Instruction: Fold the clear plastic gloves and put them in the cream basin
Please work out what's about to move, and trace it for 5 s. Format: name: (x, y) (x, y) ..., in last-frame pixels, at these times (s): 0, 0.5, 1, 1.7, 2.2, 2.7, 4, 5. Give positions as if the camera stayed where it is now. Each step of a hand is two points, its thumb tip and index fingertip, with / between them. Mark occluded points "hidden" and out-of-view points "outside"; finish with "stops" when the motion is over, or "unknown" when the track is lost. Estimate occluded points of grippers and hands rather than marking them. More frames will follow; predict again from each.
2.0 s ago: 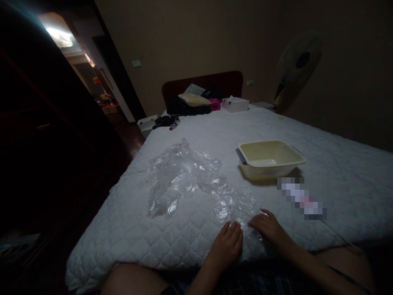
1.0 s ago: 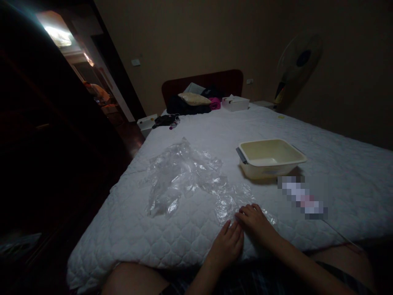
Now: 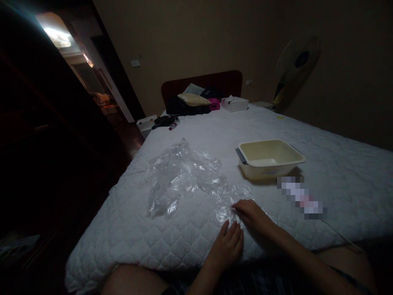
left hand: (240, 242)/(243, 233) (240, 243)/(244, 234) (239, 239)/(244, 229) (240, 240)/(244, 230) (240, 240)/(244, 230) (242, 242)/(244, 229) (244, 244)/(244, 228) (223, 233)/(226, 223)
right hand: (237, 211)/(232, 210) (259, 208)/(253, 206) (269, 213)/(261, 209) (260, 213)/(256, 208) (255, 208)/(251, 206) (250, 213)/(245, 211) (248, 214)/(244, 213) (246, 216)/(241, 215)

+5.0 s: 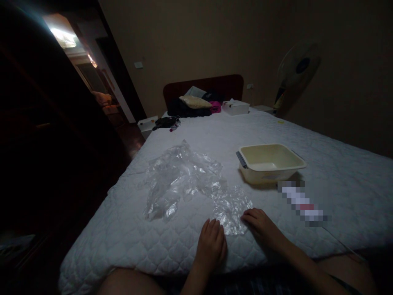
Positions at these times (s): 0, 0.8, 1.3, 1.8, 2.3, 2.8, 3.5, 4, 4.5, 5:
clear plastic glove: (232, 210) (230, 215) (230, 216) (231, 217) (232, 220) stops
left hand: (222, 238)/(226, 228) (221, 237)/(224, 231) (208, 207)/(210, 207) (209, 207)/(211, 204) (208, 209)/(211, 207) (207, 210)/(212, 207) (207, 209)/(212, 208) (211, 218)/(217, 213) (209, 222)/(217, 218) (210, 216)/(210, 220)
right hand: (246, 221)/(241, 220) (248, 216)/(244, 215) (244, 195)/(242, 195) (242, 197)/(240, 196) (243, 198)/(241, 199) (245, 198)/(243, 200) (244, 216)/(236, 205) (243, 219)/(235, 208) (251, 204)/(248, 203) (248, 208)/(249, 213)

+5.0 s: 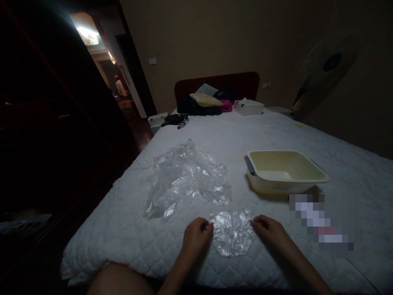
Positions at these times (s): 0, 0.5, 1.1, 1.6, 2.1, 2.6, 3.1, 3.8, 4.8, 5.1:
clear plastic glove: (233, 232) (229, 227) (227, 226) (227, 228) (230, 233) (230, 234) (228, 234) (226, 231) stops
left hand: (209, 223)/(209, 227) (208, 222)/(207, 217) (207, 224)/(209, 218) (207, 222)/(209, 220) (204, 230)/(211, 227) (204, 234)/(213, 228) (211, 251)/(217, 230) stops
right hand: (252, 221)/(253, 226) (246, 218)/(247, 217) (243, 218)/(245, 218) (244, 220)/(247, 222) (257, 214)/(253, 204) (227, 263)/(219, 236) (229, 266)/(221, 237) (222, 254)/(215, 229) (236, 249)/(227, 226) (237, 243)/(230, 221)

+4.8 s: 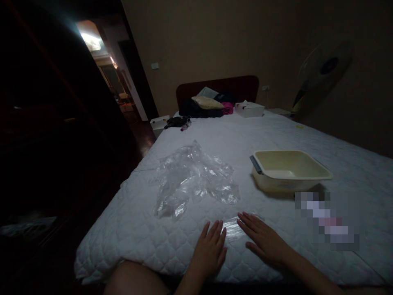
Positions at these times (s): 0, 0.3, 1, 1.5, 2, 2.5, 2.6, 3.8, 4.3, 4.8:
clear plastic glove: (235, 228) (235, 227) (236, 219) (237, 233) (239, 240) (238, 240) (236, 229) (234, 222) stops
left hand: (225, 248)/(228, 229) (225, 248)/(228, 230) (226, 249)/(226, 231) (218, 243)/(224, 235) (232, 242)/(237, 235) (231, 240)/(234, 232) (230, 238)/(233, 231) (229, 226)/(230, 233) stops
right hand: (247, 244)/(238, 223) (248, 239)/(241, 218) (247, 239)/(236, 226) (247, 238)/(239, 231) (251, 242)/(240, 232) (247, 238)/(240, 230) (246, 236)/(240, 229) (240, 225)/(244, 234) (239, 223)/(244, 234) (242, 224)/(243, 225)

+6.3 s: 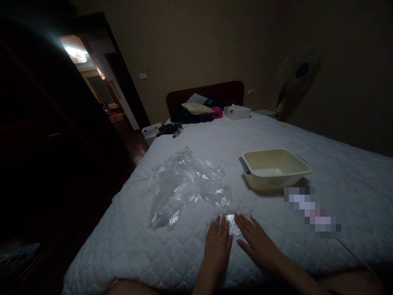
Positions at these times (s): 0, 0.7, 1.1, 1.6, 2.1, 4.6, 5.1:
clear plastic glove: (232, 225) (230, 224) (232, 231) (226, 224) (224, 222) (252, 173) hidden
left hand: (229, 235)/(230, 222) (228, 237)/(229, 222) (225, 237)/(223, 222) (222, 229)/(220, 230) unknown
right hand: (240, 240)/(234, 220) (238, 235)/(230, 226) (238, 229)/(232, 227) (231, 215)/(228, 212) (226, 219)/(229, 222) (255, 176)/(252, 178) (253, 179)/(247, 175)

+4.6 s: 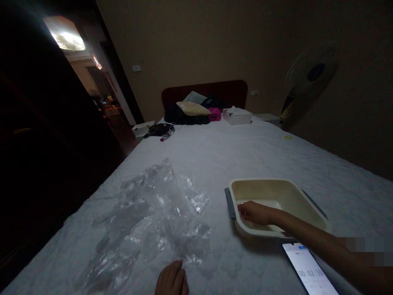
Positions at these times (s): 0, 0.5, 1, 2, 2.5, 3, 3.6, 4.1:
clear plastic glove: hidden hidden (193, 247) outside outside outside outside outside
left hand: (181, 276)/(186, 271) (180, 285)/(185, 272) outside/(182, 287) outside outside outside outside outside
right hand: (244, 216)/(240, 219) (235, 246)/(227, 235) (209, 274)/(204, 267) outside outside outside outside outside

